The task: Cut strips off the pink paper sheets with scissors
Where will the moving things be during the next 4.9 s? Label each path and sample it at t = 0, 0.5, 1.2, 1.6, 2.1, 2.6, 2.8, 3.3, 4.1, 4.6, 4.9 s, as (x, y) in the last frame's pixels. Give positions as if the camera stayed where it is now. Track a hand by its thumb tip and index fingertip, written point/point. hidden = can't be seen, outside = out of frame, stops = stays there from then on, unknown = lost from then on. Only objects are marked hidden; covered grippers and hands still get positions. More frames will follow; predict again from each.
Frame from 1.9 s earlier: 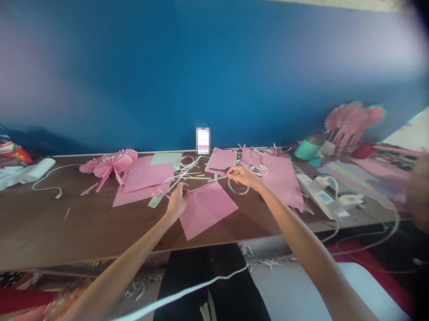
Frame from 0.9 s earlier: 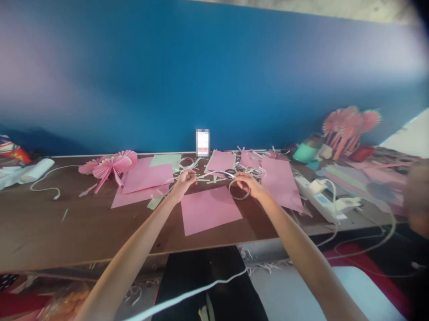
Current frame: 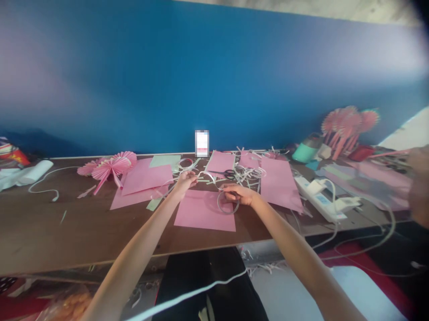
pink paper sheet: (206, 210) (210, 213) (225, 209) (217, 209) stops
thin roll of white tape: (228, 202) (230, 202) (243, 195) (234, 199) (238, 198) (249, 194) stops
left hand: (197, 177)/(194, 175) (186, 174)/(184, 174) (189, 186)/(186, 181) (183, 184)/(180, 180) (185, 184)/(181, 179) (191, 191)/(189, 185) (191, 191)/(191, 185) (191, 190)/(191, 184) (190, 190)/(190, 185) (189, 191)/(192, 187) (189, 192)/(192, 189)
right hand: (224, 190)/(221, 193) (225, 189)/(223, 194) (232, 186)/(235, 190) (228, 188)/(229, 194) (232, 186)/(231, 191) (236, 187)/(239, 190) (237, 189)/(241, 190) (239, 189)/(239, 185) stops

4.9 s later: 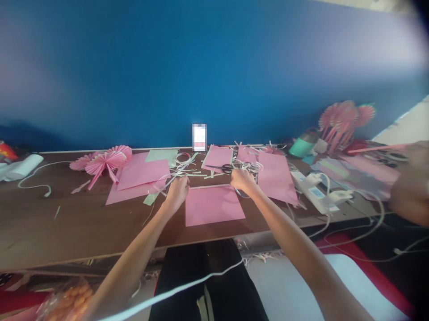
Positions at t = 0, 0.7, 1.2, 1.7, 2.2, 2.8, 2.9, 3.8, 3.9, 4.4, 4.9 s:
pink paper sheet: (213, 204) (213, 204) (213, 204) (213, 204) (213, 204) (207, 201) (206, 201) (196, 210) (195, 211) (195, 217) (188, 203)
thin roll of white tape: (244, 186) (244, 186) (244, 186) (244, 187) (243, 188) (243, 189) (242, 189) (232, 188) (231, 188) (228, 188) (233, 177)
left hand: (186, 187)/(189, 184) (185, 187)/(190, 188) (186, 187)/(189, 189) (185, 187)/(189, 189) (183, 188)/(185, 189) (212, 181)/(214, 181) (211, 181)/(211, 185) (214, 183)/(216, 185) (214, 184)/(215, 187) (214, 187)/(214, 190) (197, 173)/(200, 177)
right hand: (236, 184)/(233, 180) (235, 184)/(233, 180) (235, 184)/(233, 180) (235, 184)/(233, 180) (234, 184)/(233, 181) (230, 178)/(230, 181) (230, 178)/(230, 183) (221, 181)/(220, 184) (220, 182)/(219, 184) (219, 187)/(218, 188) (231, 170)/(227, 171)

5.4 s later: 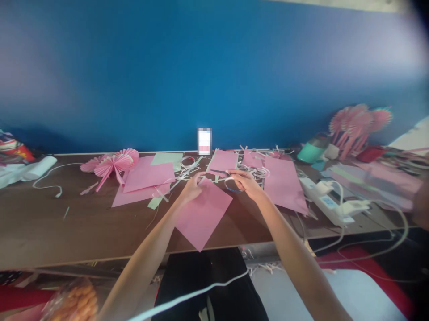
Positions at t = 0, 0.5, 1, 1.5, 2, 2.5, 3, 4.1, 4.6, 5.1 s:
pink paper sheet: (202, 212) (211, 197) (216, 198) (219, 215) (223, 206) (221, 205) (221, 205) (222, 206) (218, 201) (217, 202)
thin roll of white tape: (235, 184) (240, 174) (233, 174) (226, 180) (225, 178) (223, 182) (222, 182) (221, 182) (235, 187) (251, 190)
left hand: (209, 186)/(206, 174) (196, 177)/(191, 172) (195, 181)/(192, 174) (210, 185)/(209, 187) (205, 179)/(205, 185) (207, 181)/(209, 182) (207, 182)/(210, 182) (203, 182)/(203, 188) (200, 179)/(199, 184) (199, 181)/(199, 183)
right hand: (234, 175)/(229, 172) (235, 170)/(237, 165) (226, 180)/(230, 166) (222, 184)/(219, 175) (217, 174)/(216, 176) (213, 180)/(211, 181) (210, 180)/(210, 181) (210, 181)/(212, 185) (224, 180)/(229, 186) (240, 186)/(241, 190)

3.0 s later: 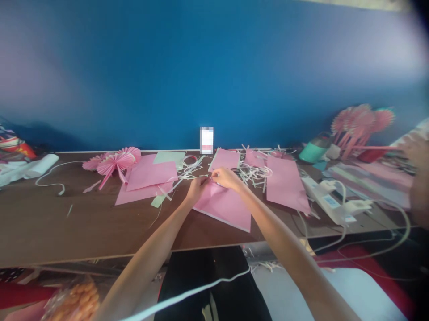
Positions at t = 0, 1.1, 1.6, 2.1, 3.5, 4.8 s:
pink paper sheet: (224, 204) (224, 205) (221, 200) (220, 201) (222, 209) (221, 214)
thin roll of white tape: (225, 181) (224, 181) (238, 186) (254, 189) (257, 197) (262, 215)
left hand: (210, 181)/(212, 181) (206, 181)/(206, 186) (203, 177)/(202, 183) (201, 180)/(202, 182) (202, 188)/(207, 189) (207, 195)/(209, 184)
right hand: (213, 179)/(213, 180) (213, 180)/(214, 184) (227, 179)/(232, 185) (243, 185)/(244, 189) (250, 191)/(245, 191) (252, 206)/(246, 206)

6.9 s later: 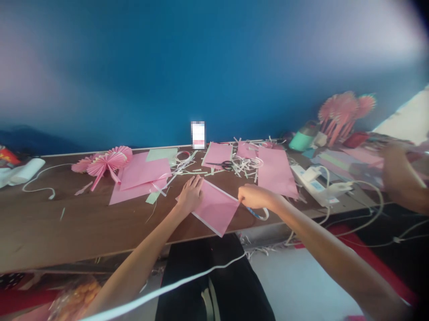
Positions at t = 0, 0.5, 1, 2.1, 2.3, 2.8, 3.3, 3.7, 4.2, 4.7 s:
pink paper sheet: (215, 207) (215, 206) (216, 206) (206, 206) (207, 205) (203, 212) (201, 214) (198, 213) stops
thin roll of white tape: (257, 210) (259, 208) (261, 207) (251, 194) (246, 190) (236, 183) (238, 186) (239, 184) (215, 163) (196, 161)
left hand: (200, 190)/(203, 179) (200, 189)/(203, 178) (200, 189)/(203, 179) (199, 191)/(194, 181) (211, 185)/(212, 178) (224, 183)/(225, 186) (224, 187)/(221, 191) (216, 183)/(217, 187) (212, 183)/(217, 179) (213, 184)/(214, 180)
right hand: (249, 202)/(243, 206) (251, 204)/(247, 210) (251, 204)/(248, 210) (241, 189)/(237, 193) (236, 185)/(230, 188) (233, 182)/(228, 180) (228, 187)/(229, 189) (231, 179)/(227, 181) (211, 160)/(206, 151) (191, 159)/(186, 156)

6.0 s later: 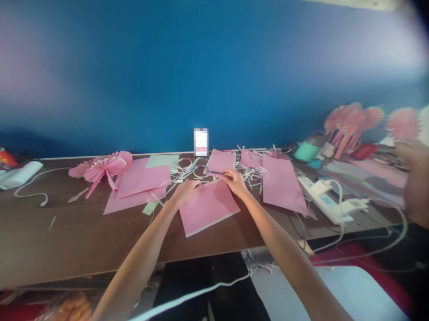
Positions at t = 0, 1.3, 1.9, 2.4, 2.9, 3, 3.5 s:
pink paper sheet: (207, 207) (215, 209) (222, 202) (220, 206) (214, 208) (215, 209) (218, 217)
right hand: (223, 177)/(221, 174) (212, 188)/(212, 189) (220, 182)/(217, 183) (218, 186)/(216, 189) (217, 188)/(216, 193) (216, 190)/(216, 194) (210, 186)/(204, 183)

